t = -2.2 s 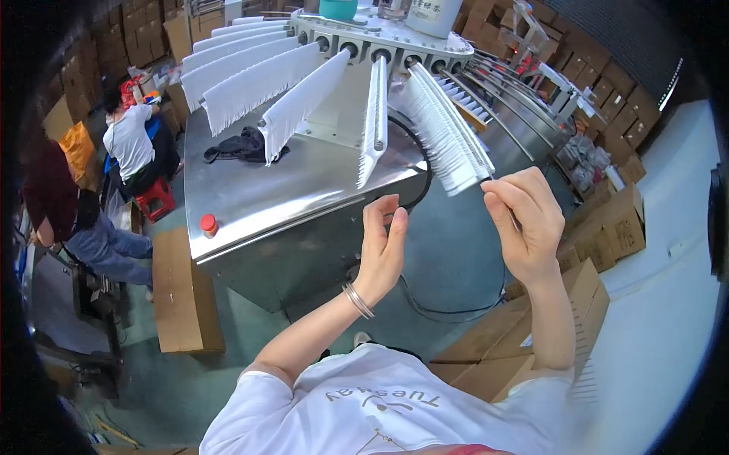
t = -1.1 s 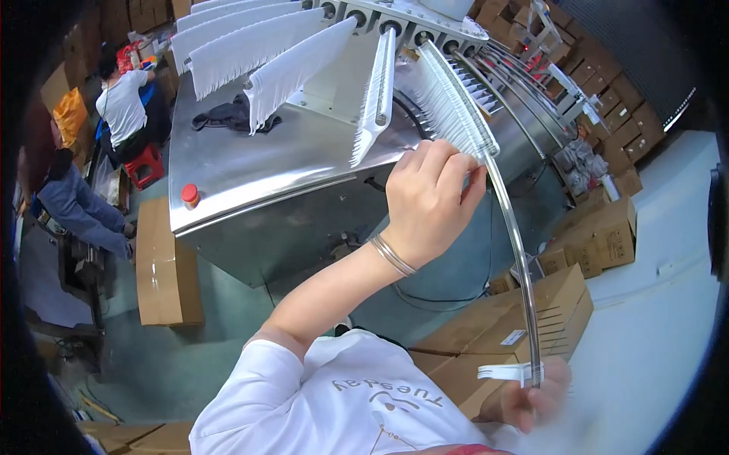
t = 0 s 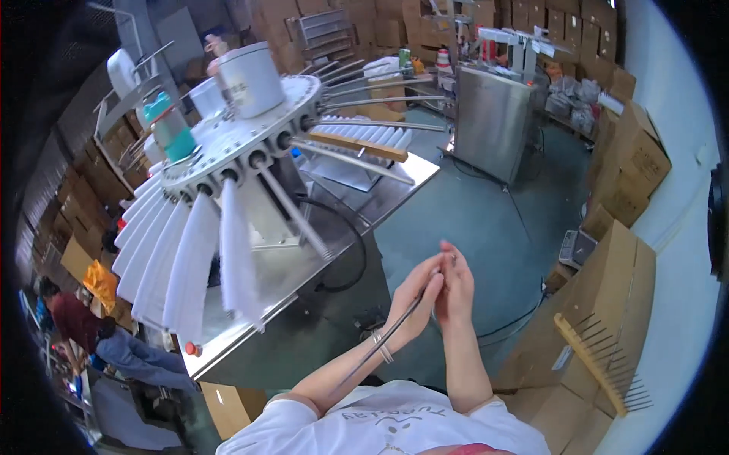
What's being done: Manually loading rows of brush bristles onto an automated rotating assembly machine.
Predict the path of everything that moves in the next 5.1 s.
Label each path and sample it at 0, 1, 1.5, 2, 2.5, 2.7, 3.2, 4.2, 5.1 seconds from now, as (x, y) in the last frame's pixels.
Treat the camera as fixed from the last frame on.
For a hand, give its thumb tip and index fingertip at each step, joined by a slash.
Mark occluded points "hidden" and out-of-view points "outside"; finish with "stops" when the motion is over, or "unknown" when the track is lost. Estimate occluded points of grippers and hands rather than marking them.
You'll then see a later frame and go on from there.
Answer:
thin metal rod: (395, 326) (456, 143) (442, 110) (422, 127) (415, 127) (408, 133) (405, 128) (396, 121) (430, 107)
row of white bristles: hidden (403, 141) (403, 141) (403, 141) (413, 128) (426, 110) (422, 107) (411, 109) (440, 92)
small tuft of white bristles: hidden (480, 178) (463, 110) (446, 111) (427, 118) hidden hidden hidden hidden
left hand: (438, 279)/(441, 258) (444, 127)/(443, 117) (464, 130)/(452, 112) (392, 177)/(381, 181) (406, 159)/(400, 160) (418, 139)/(412, 138) (386, 178)/(377, 178) (393, 144)/(385, 146) (405, 125)/(405, 127)
right hand: (453, 256)/(446, 246) (481, 178)/(477, 173) (492, 98)/(485, 110) (453, 93)/(449, 105) (435, 98)/(431, 110) (435, 94)/(433, 106) (430, 91)/(428, 103) (420, 88)/(418, 100) (461, 90)/(457, 97)

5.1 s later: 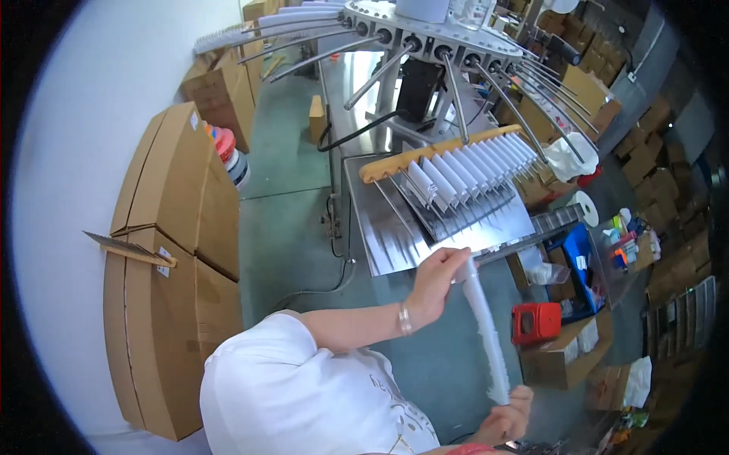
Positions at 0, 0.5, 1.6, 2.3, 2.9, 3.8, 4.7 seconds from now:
thin metal rod: (487, 324) (327, 319) (247, 253) (244, 155) (267, 115) (258, 113) (245, 115)
row of white bristles: (486, 328) (315, 300) (246, 241) (234, 132) (259, 94) (251, 91) (240, 93)
left hand: (458, 250)/(461, 256) (335, 231)/(340, 240) (239, 217)/(238, 220) (200, 180)/(204, 185) (219, 118)/(222, 123) (222, 89)/(226, 93) (220, 90)/(224, 94)
right hand: (498, 421)/(496, 411) (331, 391)/(314, 378) (288, 181)/(283, 190) (284, 122)/(278, 130) (317, 104)/(308, 109) (314, 136)/(307, 133) (291, 145)/(283, 145)

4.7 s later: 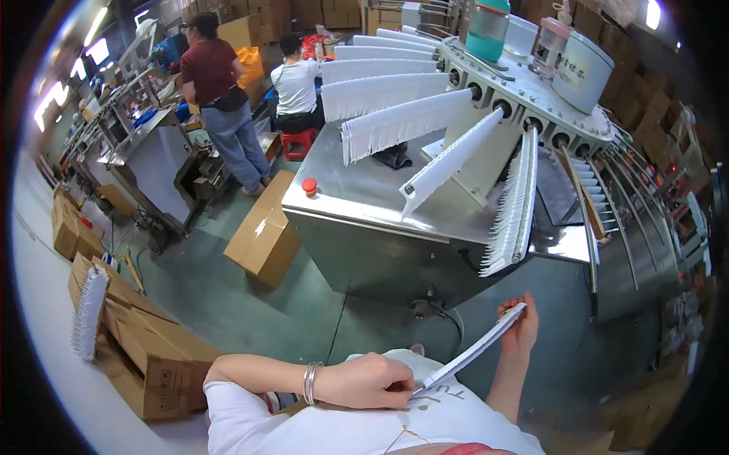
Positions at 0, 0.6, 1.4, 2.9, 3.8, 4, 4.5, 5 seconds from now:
thin metal rod: (472, 351) (511, 327) (544, 310) (580, 321) (604, 392) (606, 393) (588, 382) (598, 306)
row of white bristles: (472, 351) (507, 342) (508, 310) (548, 324) (583, 393) (589, 395) (570, 385) (578, 303)
left hand: (407, 401)/(405, 393) (430, 313)/(435, 307) (466, 291)/(467, 285) (508, 283)/(509, 275) (583, 305)/(598, 293) (577, 314)/(598, 296) (565, 278)/(588, 271) (524, 300)/(531, 273)
right hand: (531, 293)/(523, 303) (606, 343)/(595, 339) (604, 317)/(599, 318) (631, 352)/(623, 345) unknown

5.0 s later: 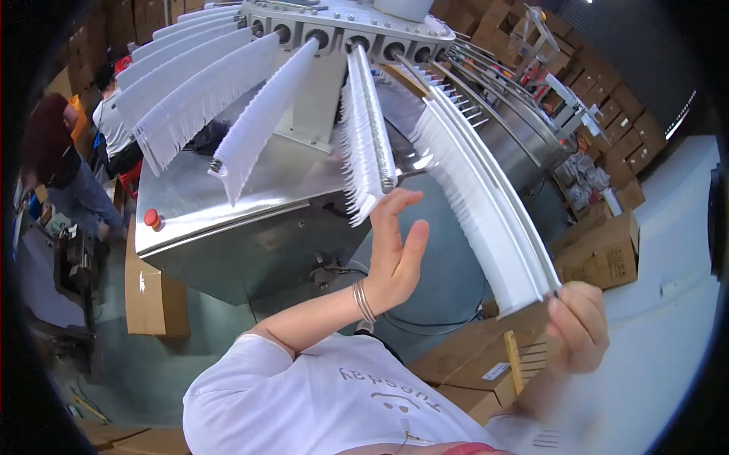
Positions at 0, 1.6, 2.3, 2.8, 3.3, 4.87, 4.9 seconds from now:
thin metal rod: (513, 199) (499, 293) (457, 229) (470, 183) (436, 136) hidden hidden
row of white bristles: (484, 205) (432, 145) hidden hidden hidden hidden hidden
small tuft of white bristles: hidden (531, 360) (488, 198) (499, 183) (455, 129) hidden hidden
wooden rack with metal pegs: (515, 364) hidden hidden hidden hidden (538, 373) (536, 375)
left hand: (421, 227)/(415, 196) (485, 351)/(486, 324) (495, 203)/(495, 192) (506, 177)/(501, 174) (456, 124)/(460, 128) (507, 384)/(485, 389) (505, 385)/(484, 388)
right hand: (546, 328)/(557, 308) (567, 361)/(556, 361) (500, 188)/(495, 190) (503, 173)/(500, 175) (451, 108)/(449, 111) (361, 69)/(351, 71) (366, 70)/(357, 72)

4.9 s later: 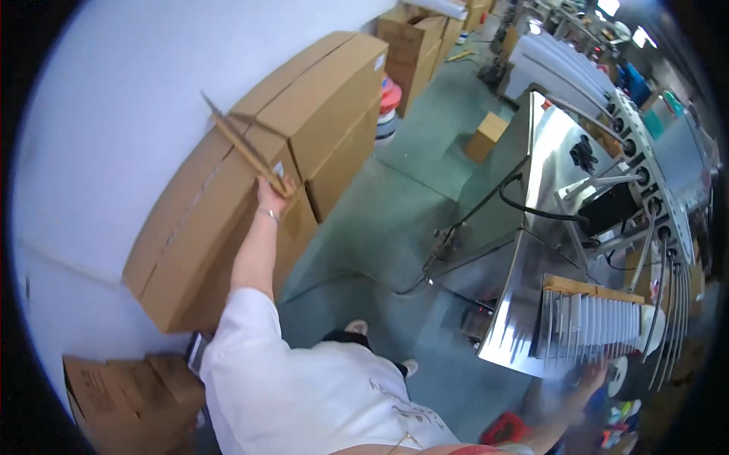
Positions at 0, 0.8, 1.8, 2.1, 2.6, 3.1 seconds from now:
left hand: (254, 175)/(275, 172) (540, 294)/(545, 286) outside outside unknown
right hand: (606, 362)/(606, 355) outside outside outside unknown

